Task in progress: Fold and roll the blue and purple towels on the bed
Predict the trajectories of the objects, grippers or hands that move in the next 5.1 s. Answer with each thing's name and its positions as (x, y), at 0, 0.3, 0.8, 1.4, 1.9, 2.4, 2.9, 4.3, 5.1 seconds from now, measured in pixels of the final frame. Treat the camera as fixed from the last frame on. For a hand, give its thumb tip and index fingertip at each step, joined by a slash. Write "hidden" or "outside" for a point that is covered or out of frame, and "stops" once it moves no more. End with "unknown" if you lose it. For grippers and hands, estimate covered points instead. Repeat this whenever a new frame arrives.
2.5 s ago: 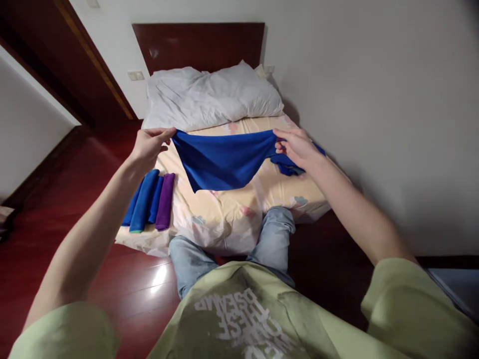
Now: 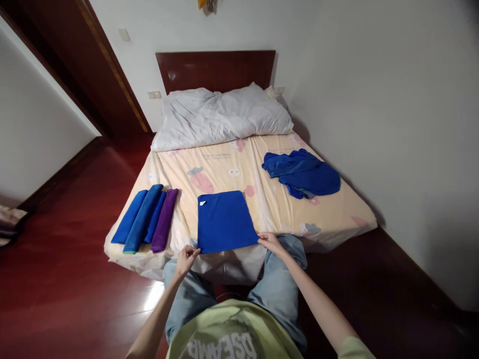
small blue square towel with white tag: (225, 220) (226, 220) (227, 219) (227, 220) (227, 221) (225, 212) stops
left hand: (199, 248)/(198, 253) (197, 227)/(198, 228) (205, 196)/(205, 195) (200, 195)/(201, 196) (201, 198)/(202, 197) (202, 189)/(199, 187) (217, 192)/(212, 185) (196, 241)/(207, 232) (198, 241)/(203, 235)
right hand: (258, 240)/(256, 236) (255, 226)/(254, 226) (242, 194)/(239, 190) (238, 190)/(238, 192) (239, 193)/(238, 190) (239, 184)/(242, 184) (230, 192)/(231, 184) (253, 235)/(244, 230) (257, 239)/(250, 234)

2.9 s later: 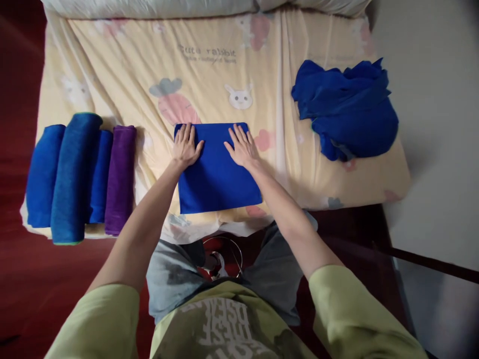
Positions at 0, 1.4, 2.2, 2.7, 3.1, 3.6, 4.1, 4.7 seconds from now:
small blue square towel with white tag: (218, 170) (217, 181) (218, 184) stops
left hand: (204, 140)/(196, 124) (174, 225)/(190, 210) (177, 222)/(184, 211) (175, 219)/(176, 214) (174, 217)/(176, 214) (175, 212)/(176, 209) stops
right hand: (227, 140)/(229, 125) (256, 212)/(244, 205) (261, 218)/(252, 211) (265, 213)/(260, 207) (263, 213)/(259, 208) (259, 209)/(256, 205) (259, 208)/(257, 203) (258, 204)/(256, 203)

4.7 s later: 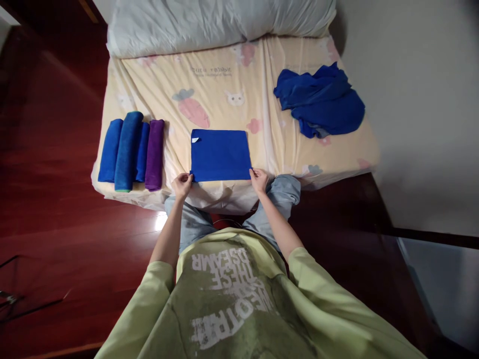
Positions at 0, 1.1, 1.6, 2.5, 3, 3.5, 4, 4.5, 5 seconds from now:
left hand: (192, 174)/(190, 175) (196, 176)/(200, 177) (196, 179)/(197, 171) (191, 170)/(192, 174) (192, 172)/(192, 174) (192, 173)/(191, 173) (192, 173)/(197, 173) stops
right hand: (251, 169)/(251, 170) (250, 176)/(241, 173) (249, 178)/(243, 170) (252, 168)/(253, 174) (251, 168)/(251, 171) (249, 168)/(251, 171) (250, 170)/(248, 171) (249, 172)/(244, 169) (250, 175)/(246, 167)

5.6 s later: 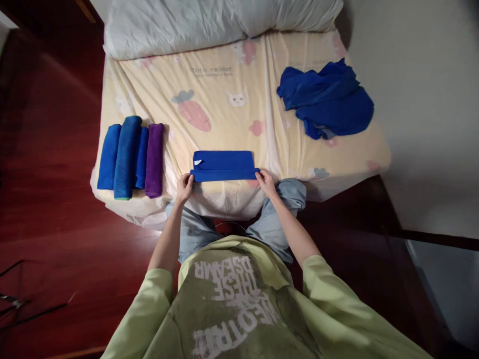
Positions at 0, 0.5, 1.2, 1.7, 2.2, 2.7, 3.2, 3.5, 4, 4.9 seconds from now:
small blue square towel with white tag: (224, 167) (224, 168) (224, 168) (224, 167) (225, 167) (224, 167) (224, 166) (224, 165) (226, 159) (223, 156)
left hand: (193, 175)/(194, 177) (194, 176)/(194, 178) (194, 176)/(192, 176) (194, 176)/(192, 176) (195, 177)/(194, 175) (195, 178)/(201, 177) (198, 180)/(200, 171) (194, 179)/(200, 173) (196, 168)/(195, 164) (195, 153)/(194, 152)
right hand: (257, 173)/(259, 178) (255, 173)/(257, 178) (255, 172)/(256, 177) (255, 172)/(256, 176) (254, 173)/(256, 172) (254, 173)/(249, 173) (253, 179)/(249, 171) (255, 178)/(247, 173) (253, 168)/(251, 163) (250, 156)/(257, 162)

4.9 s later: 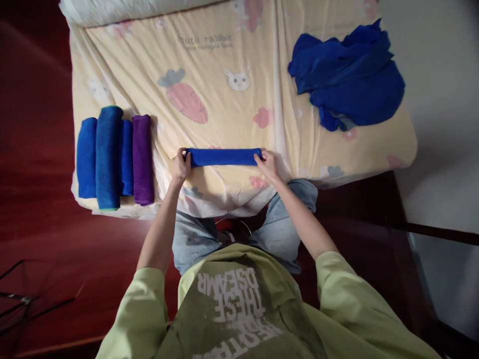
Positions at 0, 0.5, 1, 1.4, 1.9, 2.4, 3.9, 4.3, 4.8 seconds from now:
small blue square towel with white tag: (223, 157) (226, 159) (227, 159) (215, 154) (125, 165) (130, 167) (123, 163) stops
left hand: (190, 152)/(188, 150) (198, 165)/(201, 158) (194, 162)/(198, 159) (178, 172)/(186, 164) (124, 208)/(128, 193) (131, 203)/(131, 188) (253, 161)/(252, 159) (251, 163)/(251, 160) (250, 166)/(252, 161)
right hand: (255, 154)/(262, 161) (255, 163)/(250, 156) (253, 162)/(248, 158) (250, 145)/(240, 142) (123, 121)/(127, 127) (126, 130)/(125, 135) (291, 213)/(285, 215) (302, 123)/(302, 115) (303, 76)/(305, 74)

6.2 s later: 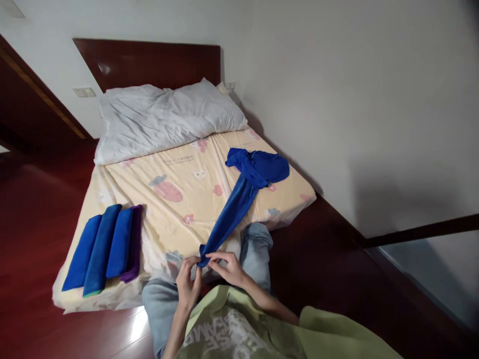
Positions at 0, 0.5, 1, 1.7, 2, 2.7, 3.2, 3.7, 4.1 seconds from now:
long dark blue towel: (233, 212) (225, 222) (216, 231) (198, 262) (189, 264) (188, 235) (190, 236) (203, 214) (205, 220)
right hand: (210, 262)/(205, 256) (247, 192)/(250, 183) (270, 155)/(275, 146) (250, 222)/(246, 219) (256, 202)/(256, 200) (264, 207)/(264, 208) (281, 196)/(277, 196) (300, 178)/(299, 178) (304, 177)/(303, 176)

